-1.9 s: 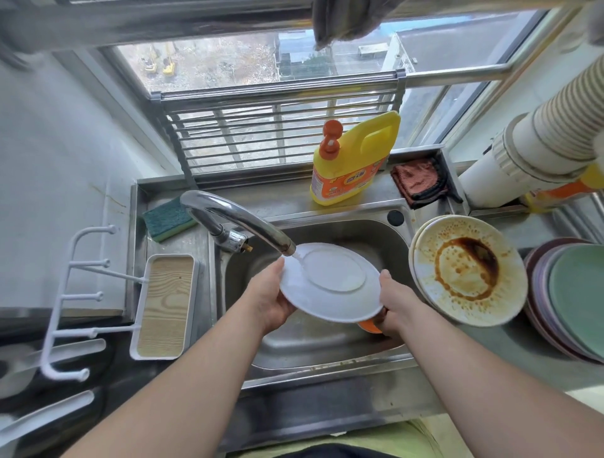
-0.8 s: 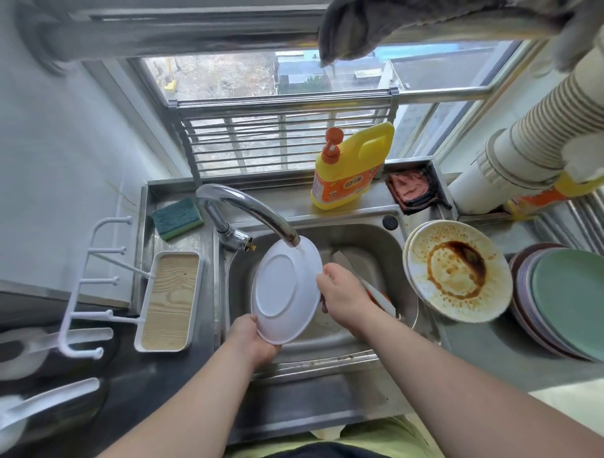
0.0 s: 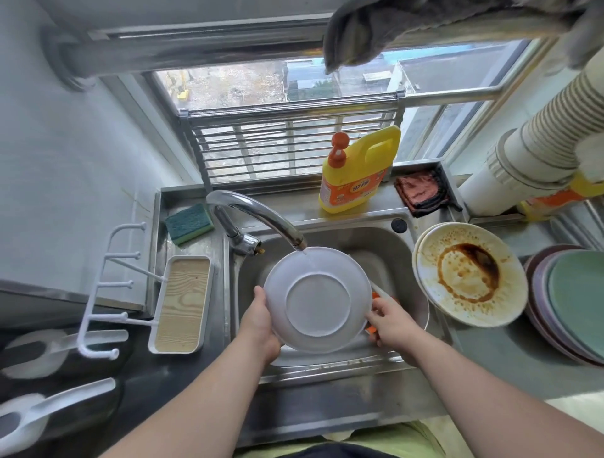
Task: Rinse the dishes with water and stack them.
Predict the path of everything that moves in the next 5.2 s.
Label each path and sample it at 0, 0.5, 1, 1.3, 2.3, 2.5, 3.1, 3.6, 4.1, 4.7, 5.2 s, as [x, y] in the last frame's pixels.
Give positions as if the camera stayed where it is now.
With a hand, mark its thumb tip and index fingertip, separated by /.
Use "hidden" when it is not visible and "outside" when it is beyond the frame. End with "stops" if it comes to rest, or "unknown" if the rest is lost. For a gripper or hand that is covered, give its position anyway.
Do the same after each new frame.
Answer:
white plate: [317, 299] [316, 289] [292, 295] [308, 291] [307, 296] [297, 287] [295, 291] [331, 289] [330, 274] [311, 314] [358, 305]
left hand: [257, 285]/[285, 290] [262, 276]/[276, 275] [243, 293]/[259, 293] [262, 296]/[273, 292] [254, 264]/[279, 273] [244, 260]/[268, 272] [267, 324]/[267, 302] [294, 294]/[301, 287] [278, 263]/[293, 258] [259, 318]/[266, 313] [344, 347]/[358, 352]
right hand: [364, 310]/[365, 321] [362, 281]/[350, 288] [338, 270]/[334, 278] [350, 257]/[348, 276] [356, 279]/[338, 297] [351, 271]/[322, 293] [331, 262]/[316, 263] [375, 255]/[367, 264] [384, 264]/[369, 269] [363, 324]/[350, 325] [378, 244]/[378, 251]

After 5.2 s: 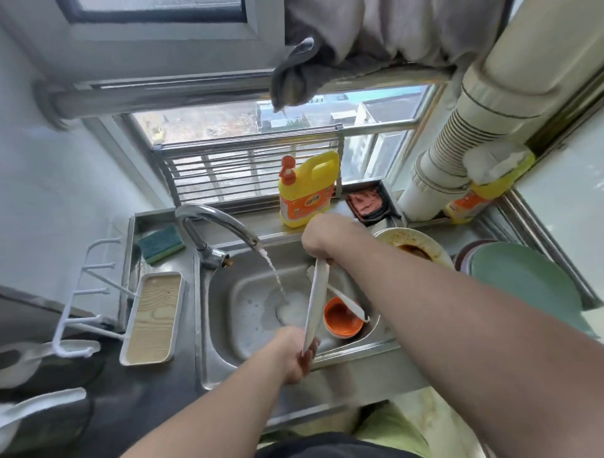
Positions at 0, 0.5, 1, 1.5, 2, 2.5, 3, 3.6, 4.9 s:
white plate: [316, 302] [454, 268] [507, 290] [508, 286] stops
white deep plate: [415, 253] [415, 253] [415, 253] [415, 253] [414, 269] [365, 279] [278, 308] [269, 290] [280, 262]
left hand: [305, 340]/[316, 341] [422, 258]/[429, 263] [484, 274]/[475, 257] [417, 259]/[413, 251] [372, 286]/[373, 290] [312, 292]/[320, 294] [228, 288]/[231, 299] [218, 284]/[223, 294] [232, 243]/[236, 244]
right hand: [322, 242]/[324, 249] [522, 242]/[517, 256] [586, 283]/[574, 285] [493, 240]/[486, 245] [443, 246]/[443, 243] [406, 238]/[403, 254] [333, 298]/[327, 304] [315, 266]/[317, 283] [331, 266]/[323, 280]

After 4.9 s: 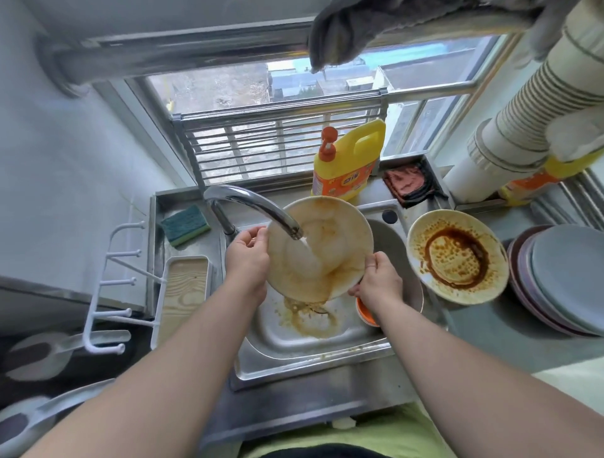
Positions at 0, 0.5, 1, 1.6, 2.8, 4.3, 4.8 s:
white deep plate: [317, 249] [286, 264] [296, 294] [338, 290] [318, 294] [321, 281] [290, 279]
left hand: [265, 227]/[269, 229] [242, 232]/[245, 234] [243, 285]/[246, 286] [280, 305]/[292, 304] [252, 305]/[262, 305] [265, 268]/[272, 270] [232, 273]/[241, 279]
right hand: [373, 254]/[364, 269] [334, 268]/[325, 279] [344, 274]/[340, 284] [383, 243]/[383, 263] [365, 257]/[362, 272] [376, 256]/[373, 274] [343, 246]/[342, 266]

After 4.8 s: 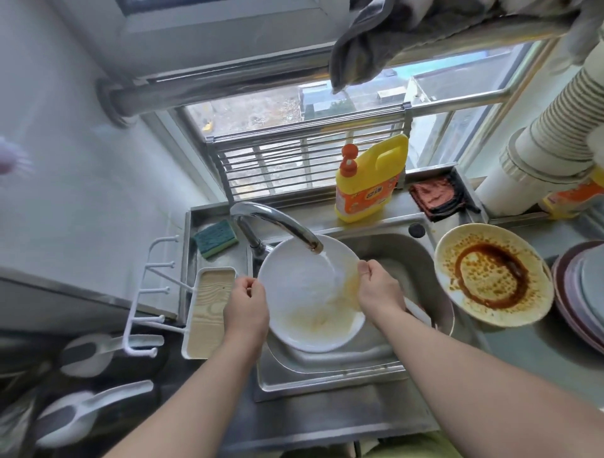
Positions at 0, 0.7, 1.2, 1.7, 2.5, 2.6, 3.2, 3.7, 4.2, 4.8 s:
white deep plate: [311, 293] [332, 263] [369, 252] [375, 294] [330, 273] [324, 270] [314, 247] [356, 251] [345, 273] [311, 298]
left hand: [255, 285]/[263, 291] [281, 275]/[287, 278] [312, 263]/[319, 268] [316, 285]/[323, 291] [276, 261]/[281, 264] [270, 257]/[275, 259] [258, 247]/[261, 249] [300, 256]/[305, 259] [292, 269]/[296, 269] [261, 279]/[263, 284]
right hand: [365, 260]/[364, 281] [378, 231]/[385, 246] [419, 218]/[421, 231] [423, 256]/[426, 277] [383, 252]/[383, 273] [376, 249]/[376, 270] [370, 226]/[367, 242] [412, 220]/[407, 234] [400, 245]/[400, 264] [364, 278]/[361, 293]

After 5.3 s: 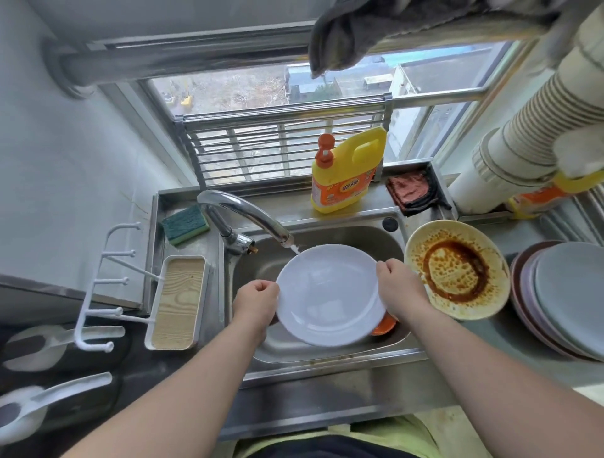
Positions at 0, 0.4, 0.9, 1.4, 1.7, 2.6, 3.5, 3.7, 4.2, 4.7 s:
white deep plate: [331, 295] [354, 273] [336, 279] [325, 271] [300, 269] [299, 298] [339, 289] [336, 297] [330, 313] [289, 299]
left hand: [273, 292]/[281, 293] [298, 269]/[309, 279] [293, 267]/[309, 266] [286, 254]/[294, 249] [256, 278]/[263, 275] [261, 327]/[266, 306] [303, 262]/[307, 264] [303, 270]/[306, 268] [286, 314]/[296, 308] [240, 301]/[253, 307]
right hand: [384, 262]/[381, 281] [401, 250]/[403, 260] [392, 297]/[390, 300] [366, 294]/[358, 290] [344, 257]/[337, 259] [340, 254]/[335, 267] [374, 281]/[368, 289] [371, 286]/[363, 297] [371, 287]/[371, 300] [331, 256]/[328, 268]

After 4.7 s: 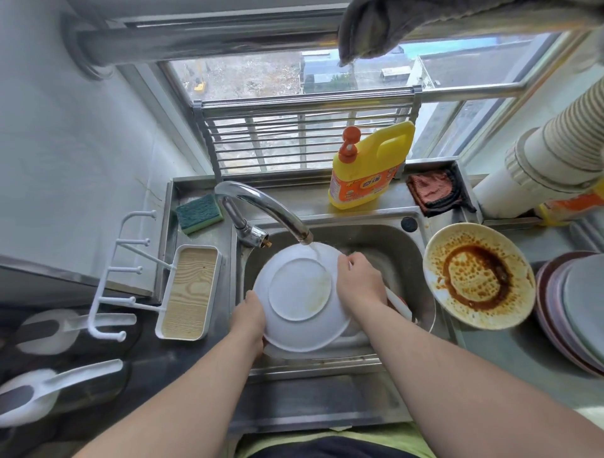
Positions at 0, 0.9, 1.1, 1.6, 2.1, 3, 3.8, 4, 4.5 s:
white deep plate: [302, 297] [321, 259] [316, 254] [291, 260] [320, 236] [340, 290] [305, 263] [329, 245] [357, 278]
left hand: [251, 295]/[264, 302] [272, 248]/[285, 251] [266, 236]/[277, 240] [250, 246]/[249, 243] [270, 242]/[277, 238] [297, 260]/[304, 267] [254, 260]/[273, 264] [269, 247]/[287, 251] [302, 248]/[314, 253]
right hand: [347, 254]/[344, 267] [378, 229]/[365, 246] [369, 233]/[357, 244] [340, 240]/[331, 247] [360, 202]/[358, 205] [379, 294]/[376, 293] [342, 239]/[340, 229] [371, 219]/[368, 210] [408, 264]/[398, 259]

